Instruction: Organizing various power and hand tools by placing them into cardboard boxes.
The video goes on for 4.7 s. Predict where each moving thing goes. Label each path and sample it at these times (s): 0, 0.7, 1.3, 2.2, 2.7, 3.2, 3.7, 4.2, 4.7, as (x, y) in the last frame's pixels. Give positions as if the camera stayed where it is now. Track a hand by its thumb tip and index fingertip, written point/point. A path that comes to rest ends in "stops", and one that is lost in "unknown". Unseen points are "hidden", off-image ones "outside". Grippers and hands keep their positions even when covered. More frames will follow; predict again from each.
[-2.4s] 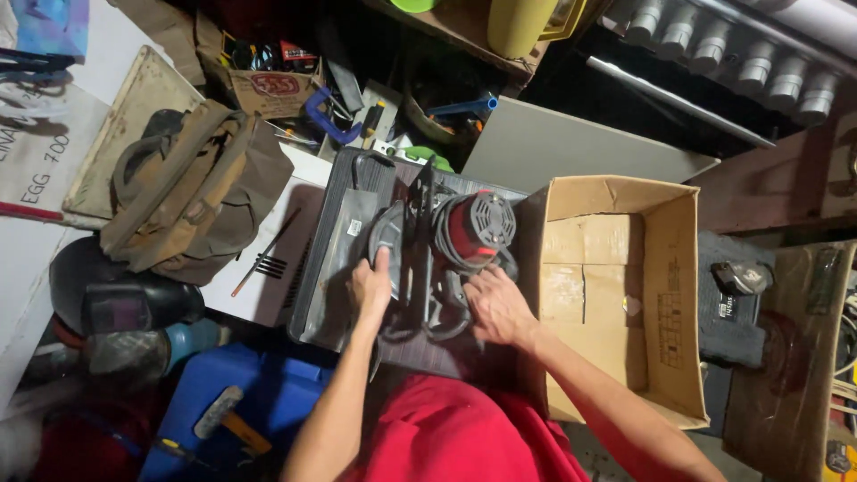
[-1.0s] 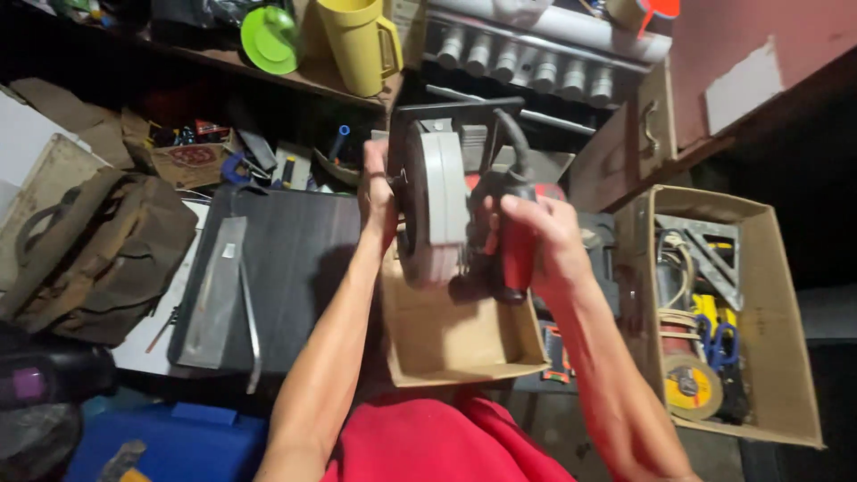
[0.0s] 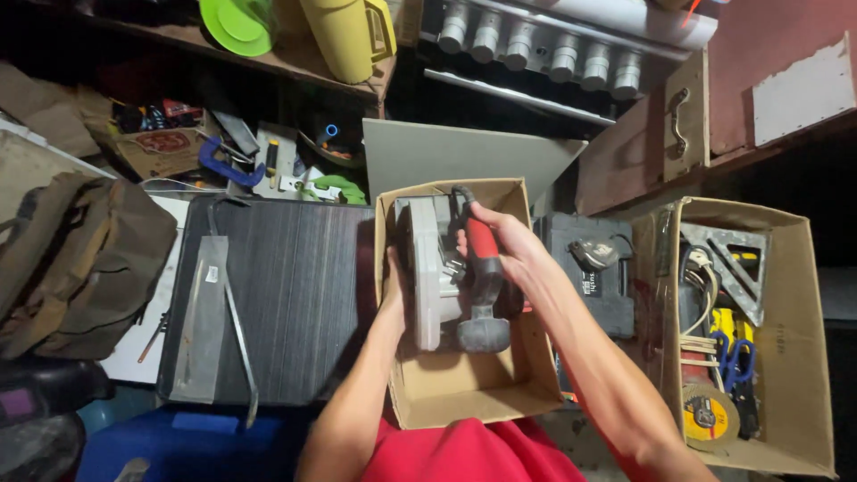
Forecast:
red and grey circular saw: (455, 268) (447, 273) (443, 262) (428, 272) (435, 299) (439, 301) (432, 301) (423, 261) (428, 262)
cardboard box printed Keep Frozen: (469, 321) (469, 321) (454, 299) (450, 290) stops
left hand: (389, 246)/(434, 250) (410, 285)/(390, 275) (387, 284)/(368, 274) (369, 280)/(360, 280) (367, 282)/(360, 284) (369, 281)/(357, 288) (371, 287)/(361, 287) (379, 290)/(362, 291) (385, 294)/(364, 290)
right hand: (476, 202)/(465, 220) (476, 217)/(464, 232) (463, 240)/(475, 210) (429, 258)/(435, 211) (441, 281)/(441, 234) (443, 280)/(457, 237) (446, 279)/(448, 233) (431, 240)/(428, 195) (436, 235)/(448, 196)

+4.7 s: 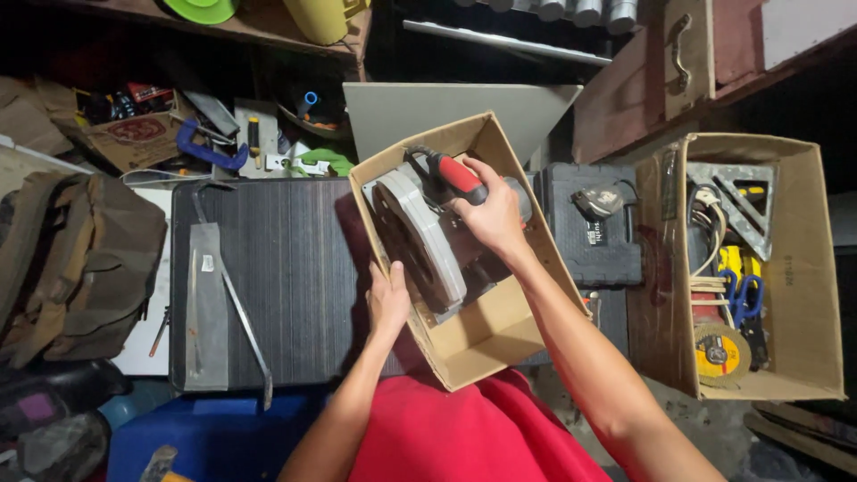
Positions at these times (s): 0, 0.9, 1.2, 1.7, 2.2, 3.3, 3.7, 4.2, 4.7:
red and grey circular saw: (445, 230) (447, 217) (442, 213) (438, 212) (423, 208) (436, 204) (429, 207) (445, 197) (448, 196)
cardboard box printed Keep Frozen: (465, 257) (467, 252) (458, 247) (467, 251) (461, 233) stops
left hand: (397, 263)/(374, 257) (384, 239)/(357, 223) (433, 200)/(384, 189) (420, 209)/(379, 193) (418, 219)/(375, 203) (400, 217)/(411, 218) (396, 220)/(408, 215) (406, 207)/(418, 205) (397, 248)/(373, 233)
right hand: (454, 202)/(467, 159) (531, 225)/(542, 203) (517, 253)/(526, 219) (518, 250)/(523, 232) (489, 192)/(462, 195) (455, 222)/(498, 188) (441, 228)/(477, 172) (447, 213)/(496, 168) (446, 217)/(489, 167)

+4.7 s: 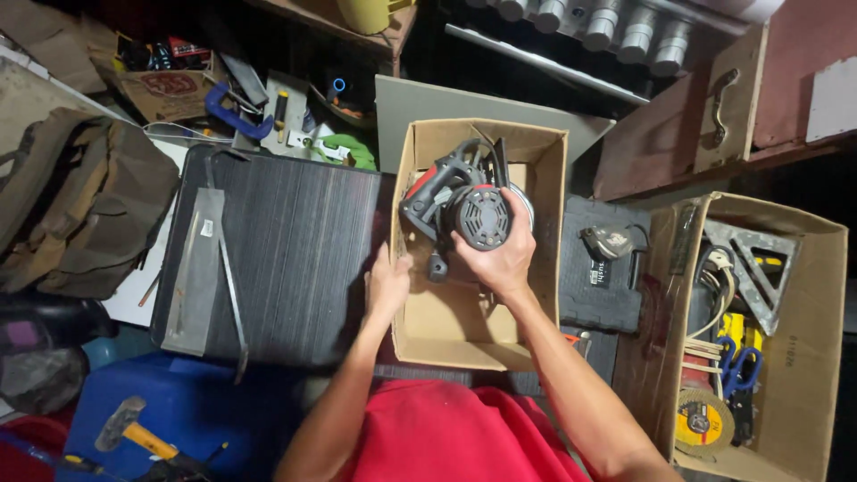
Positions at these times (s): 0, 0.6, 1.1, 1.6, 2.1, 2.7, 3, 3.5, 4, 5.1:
red and grey circular saw: (465, 209) (460, 218) (475, 227) stops
cardboard box printed Keep Frozen: (478, 250) (478, 245) (479, 237) (557, 253) stops
dark grey plastic tool case: (601, 266) (601, 266) (601, 266) (601, 266) (601, 266) (602, 240) (606, 250) (731, 275) (776, 237) outside
worn metallic tape measure: (608, 242) (608, 242) (608, 242) (608, 242) (641, 240) (619, 246) (624, 257) (639, 281) (648, 359) (785, 381)
left hand: (407, 258)/(385, 239) (400, 247)/(394, 240) (412, 262)/(393, 239) (639, 314)/(643, 306) (677, 268)/(679, 221) (661, 262)/(619, 234) (657, 267)/(615, 242) (659, 288)/(619, 267) (644, 353)/(609, 324) (710, 334)/(693, 331)
right hand: (458, 234)/(506, 188) (449, 232)/(505, 202) (495, 253)/(537, 218) (646, 274)/(664, 266) (646, 277)/(670, 262) (644, 265)/(660, 246) (648, 247)/(653, 242) (717, 243)/(710, 254) (730, 169)/(727, 177) (750, 314)/(717, 297)

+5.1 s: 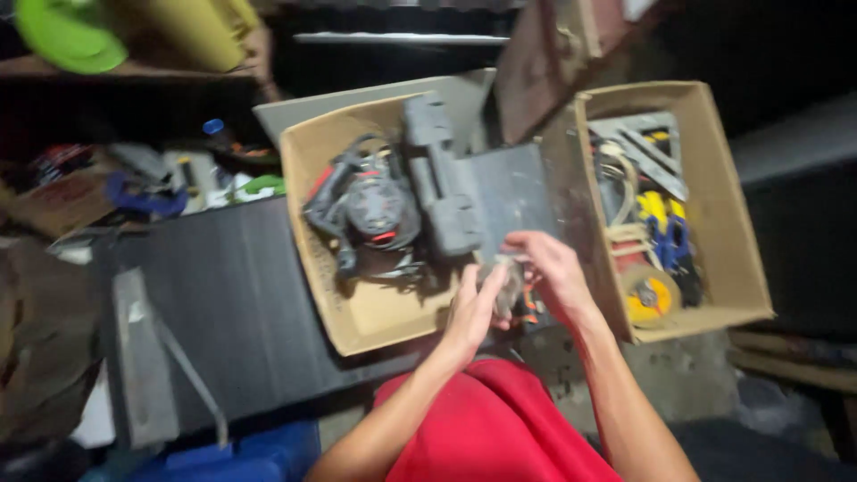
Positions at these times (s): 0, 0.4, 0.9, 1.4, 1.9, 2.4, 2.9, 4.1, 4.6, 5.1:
red and grey circular saw: (370, 214) (370, 214) (370, 214) (370, 214) (370, 214) (370, 214) (370, 214) (444, 220) (444, 210) (435, 205)
cardboard box printed Keep Frozen: (378, 228) (378, 228) (378, 228) (378, 228) (378, 228) (405, 246) (409, 214) (422, 226) stops
dark grey plastic tool case: (442, 177) (442, 177) (442, 177) (442, 177) (442, 177) (470, 211) (508, 280) (473, 317) (477, 303) (485, 300)
worn metallic tape measure: (505, 285) (535, 257) (584, 240) (617, 223) (644, 193) stops
left hand: (498, 270)/(499, 273) (519, 268)/(499, 242) (519, 262)/(504, 238) (521, 258)/(508, 232) (516, 250)/(508, 233) (436, 218)/(411, 189) (457, 266)/(451, 240) (436, 370)/(436, 343) (453, 337)/(445, 315) (450, 304)/(444, 298)
right hand: (531, 245)/(513, 238) (558, 262)/(544, 243) (550, 256)/(557, 234) (544, 240)/(555, 228) (558, 229)/(573, 225) (455, 315)/(465, 287) (501, 293)/(508, 275) (445, 267)/(467, 274) (450, 251)/(467, 258) (441, 254)/(451, 265)

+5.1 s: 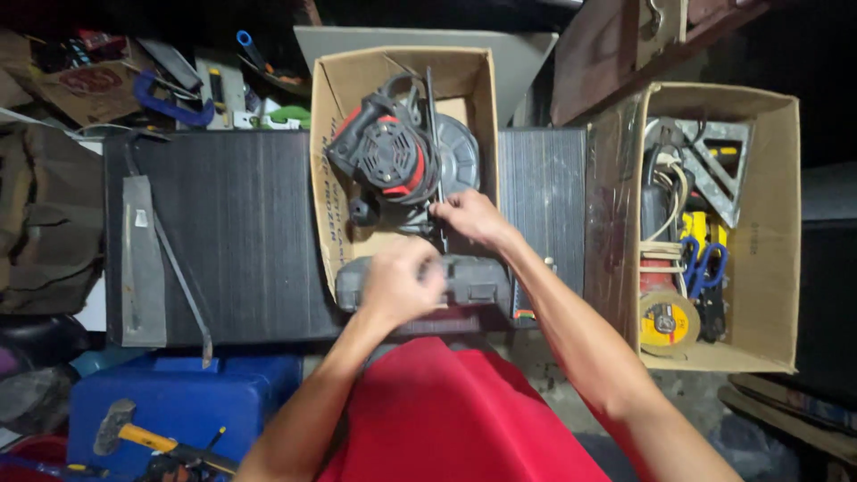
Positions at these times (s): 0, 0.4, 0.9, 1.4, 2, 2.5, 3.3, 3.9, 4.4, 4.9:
red and grey circular saw: (400, 155) (400, 161) (411, 160) (357, 192) stops
cardboard box printed Keep Frozen: (406, 174) (415, 182) (432, 178) (310, 223) (310, 223) (310, 223) (310, 223) (373, 224) (371, 212) (382, 216)
dark grey plastic tool case: (423, 284) (365, 358) stops
angle grinder wrapped in cream cord: (663, 254) (663, 254) (663, 254) (663, 254) (560, 243) (603, 264) (515, 230) (427, 194) (445, 186) (458, 201)
left hand: (434, 265)/(427, 258) (346, 234)/(337, 224) (368, 238)/(358, 223) (428, 226)/(427, 216) (495, 250)/(493, 244) (513, 247)/(511, 244) (486, 228)/(458, 180) (444, 213)/(392, 189) (447, 213)/(395, 182) (452, 217)/(404, 188)
right hand: (433, 207)/(444, 219) (444, 214)/(454, 220) (456, 206)/(470, 196) (513, 201)/(508, 196) (498, 234)/(503, 214) (523, 252)/(566, 204) (472, 199)/(469, 144) (462, 205)/(459, 169) (457, 204)/(462, 161) (462, 205)/(466, 162)

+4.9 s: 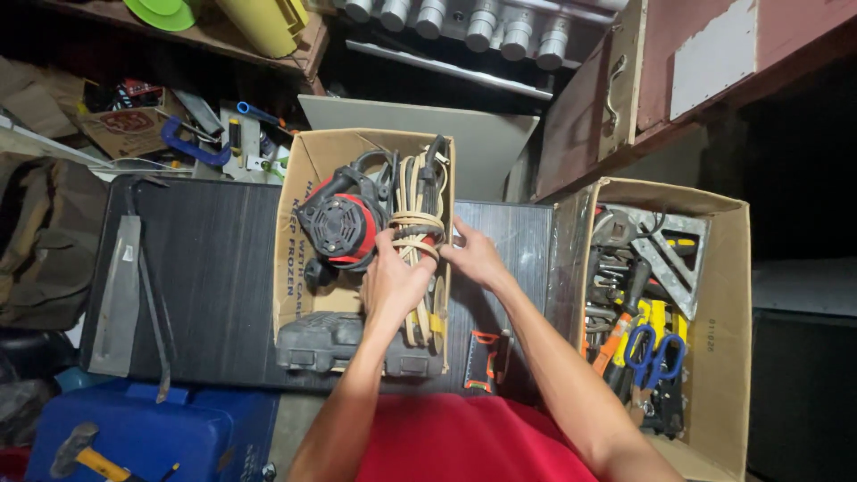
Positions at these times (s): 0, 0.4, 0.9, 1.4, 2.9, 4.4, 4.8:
angle grinder wrapped in cream cord: (419, 238) (418, 245) (441, 252) (453, 222) (419, 242) (424, 192) (424, 192)
orange and black bit holder: (482, 360) (482, 360) (482, 360) (482, 360) (482, 360) (482, 360) (479, 309)
small metal socket bit: (503, 355) (503, 355) (503, 355) (503, 355) (503, 355) hidden (523, 302)
left hand: (429, 257)/(388, 229) (429, 260)/(385, 228) (417, 195)/(429, 224) (474, 217)/(434, 197) (423, 253)/(427, 237) (494, 342)/(488, 315) (473, 317)/(449, 299)
right hand: (442, 248)/(448, 210) (435, 247)/(465, 197) (429, 284)/(433, 205) (464, 228)/(456, 218) (439, 259)/(462, 228) (495, 317)/(519, 299) (490, 315)/(515, 300)

